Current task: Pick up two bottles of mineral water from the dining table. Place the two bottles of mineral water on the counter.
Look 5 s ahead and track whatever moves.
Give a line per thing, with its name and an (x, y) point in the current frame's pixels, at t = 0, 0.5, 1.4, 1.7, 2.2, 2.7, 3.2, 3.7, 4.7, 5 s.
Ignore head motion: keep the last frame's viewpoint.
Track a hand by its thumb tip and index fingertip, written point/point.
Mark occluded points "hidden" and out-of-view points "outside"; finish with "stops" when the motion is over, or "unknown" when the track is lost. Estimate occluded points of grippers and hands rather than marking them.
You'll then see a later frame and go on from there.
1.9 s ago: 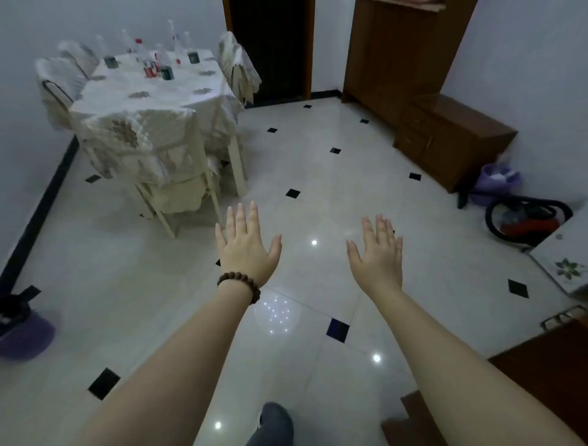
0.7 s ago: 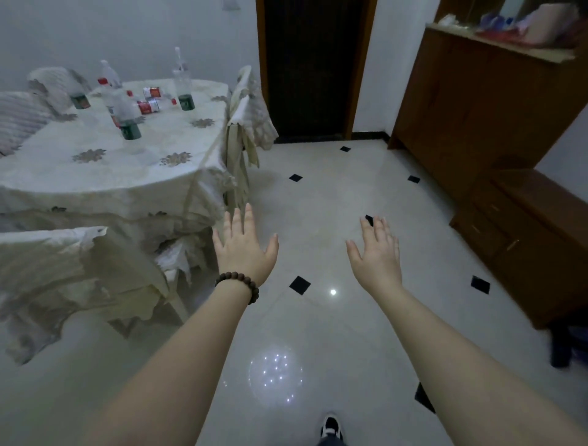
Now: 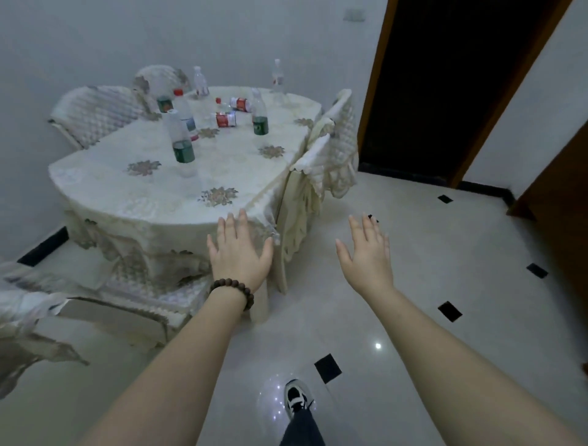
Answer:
green-label water bottle: (181, 143) (181, 143) (181, 143) (182, 142) (191, 140) (225, 122) (215, 123) (195, 133) (311, 291) (450, 374)
green-label water bottle: (260, 118) (260, 118) (260, 118) (260, 118) (260, 118) (260, 118) (257, 117) (233, 119) (255, 238) (351, 330)
left hand: (268, 236)/(239, 209) (246, 149)/(222, 133) (220, 129)/(191, 126) (204, 133)/(169, 137) (208, 131)/(189, 130) (240, 115)/(222, 112) (232, 117)/(213, 113) (214, 125)/(195, 120) (309, 261)/(321, 278) (426, 339)/(471, 369)
right hand: (340, 239)/(353, 214) (300, 139)/(306, 124) (257, 124)/(253, 114) (248, 130)/(244, 120) (253, 129)/(248, 117) (260, 116)/(269, 101) (257, 120)/(260, 107) (235, 121)/(234, 109) (277, 235)/(237, 231) (369, 316)/(332, 333)

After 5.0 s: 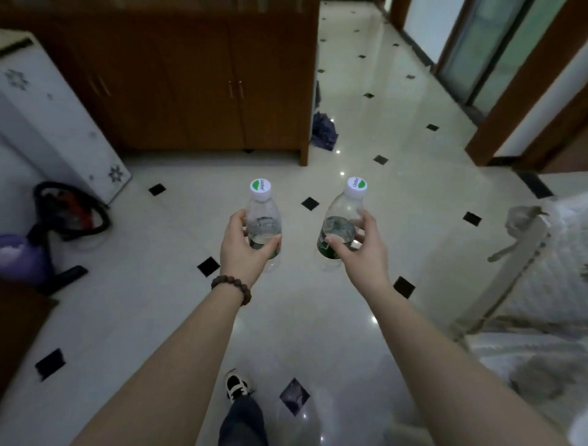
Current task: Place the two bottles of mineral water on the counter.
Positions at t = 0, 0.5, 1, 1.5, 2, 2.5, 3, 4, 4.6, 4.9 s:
green-label water bottle: (264, 223) (127, 159) (125, 114) (113, 66) (70, 26) outside outside outside stops
green-label water bottle: (341, 223) (200, 153) (186, 110) (166, 66) (114, 27) outside outside outside stops
left hand: (280, 236)/(256, 213) (145, 167)/(119, 152) (137, 118)/(116, 108) (123, 67)/(104, 61) (78, 26)/(62, 20) outside outside outside outside outside
right hand: (329, 237)/(356, 207) (186, 159)/(206, 135) (176, 112)/(188, 96) (157, 65)/(163, 50) (104, 24)/(110, 10) outside outside outside outside outside

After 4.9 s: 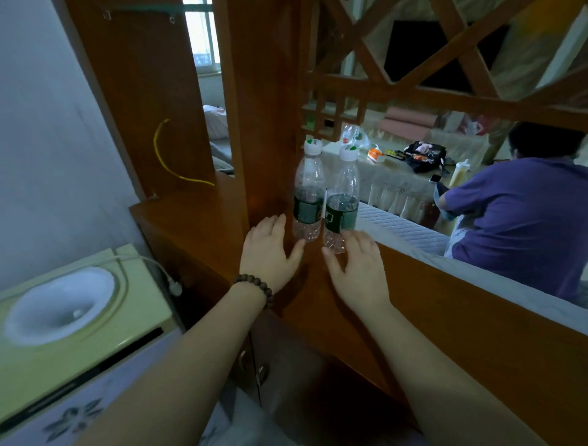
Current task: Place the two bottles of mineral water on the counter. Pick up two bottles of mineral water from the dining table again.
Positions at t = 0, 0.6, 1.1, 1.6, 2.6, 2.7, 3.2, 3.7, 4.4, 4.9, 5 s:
left hand: (302, 238)/(281, 211) (119, 366)/(75, 342) unknown
right hand: (326, 246)/(341, 228) (147, 353)/(159, 311) unknown

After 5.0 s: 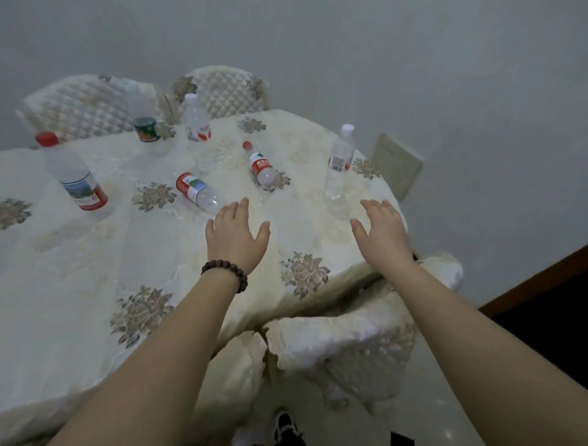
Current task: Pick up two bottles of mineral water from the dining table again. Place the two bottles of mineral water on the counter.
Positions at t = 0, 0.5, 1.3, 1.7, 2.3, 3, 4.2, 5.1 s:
red-cap, red-label water bottle: (200, 193) (200, 193) (200, 193) (200, 193) (208, 197) (212, 179) outside hidden
clear white-cap water bottle: (339, 163) (339, 163) (340, 159) (312, 159) (279, 172) (274, 158) (69, 326) hidden
left hand: (263, 221)/(243, 198) (285, 194)/(265, 178) (273, 197)/(253, 183) (220, 203)/(207, 180) (208, 212)/(212, 179) (222, 192)/(203, 170) outside unknown
right hand: (354, 217)/(365, 199) (362, 187)/(369, 174) (332, 168)/(341, 160) (303, 171)/(314, 163) (273, 184)/(284, 170) (265, 172)/(279, 156) (62, 365)/(68, 302) unknown

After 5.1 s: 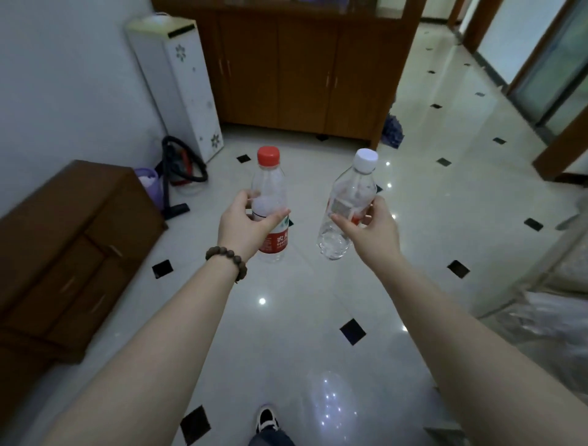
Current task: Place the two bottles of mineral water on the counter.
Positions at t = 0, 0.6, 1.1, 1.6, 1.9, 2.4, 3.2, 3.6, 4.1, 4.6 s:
red-cap, red-label water bottle: (270, 204) (274, 126) (290, 77) (273, 50) (261, 29) (248, 10) outside outside stops
clear white-cap water bottle: (347, 205) (324, 123) (328, 77) (306, 53) (292, 27) (275, 7) outside outside outside outside
left hand: (286, 207)/(264, 194) (284, 125)/(270, 122) (298, 76)/(284, 77) (280, 48)/(269, 51) (268, 26)/(258, 29) (253, 6)/(244, 9) outside outside outside outside
right hand: (331, 213)/(354, 203) (316, 129)/(329, 121) (322, 81)/(331, 76) (301, 55)/(309, 50) (288, 29)/(295, 26) (271, 7)/(277, 5) outside outside outside outside

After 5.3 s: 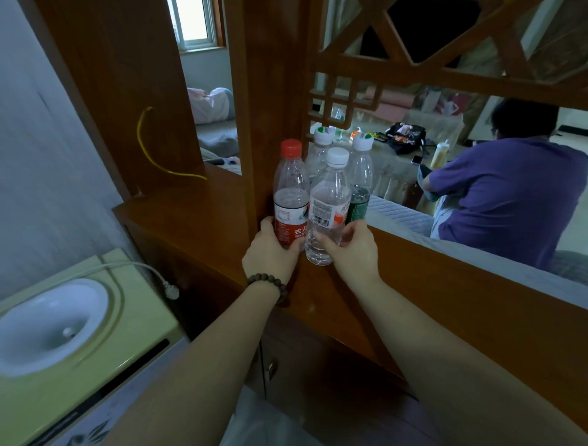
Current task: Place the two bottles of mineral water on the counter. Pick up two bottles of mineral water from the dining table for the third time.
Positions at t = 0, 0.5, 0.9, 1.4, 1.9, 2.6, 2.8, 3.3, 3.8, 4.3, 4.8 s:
left hand: (303, 234)/(272, 216) (329, 269)/(303, 238) (504, 371)/(470, 310) outside unknown
right hand: (316, 235)/(339, 234) (367, 266)/(389, 238) (536, 378)/(559, 342) outside unknown

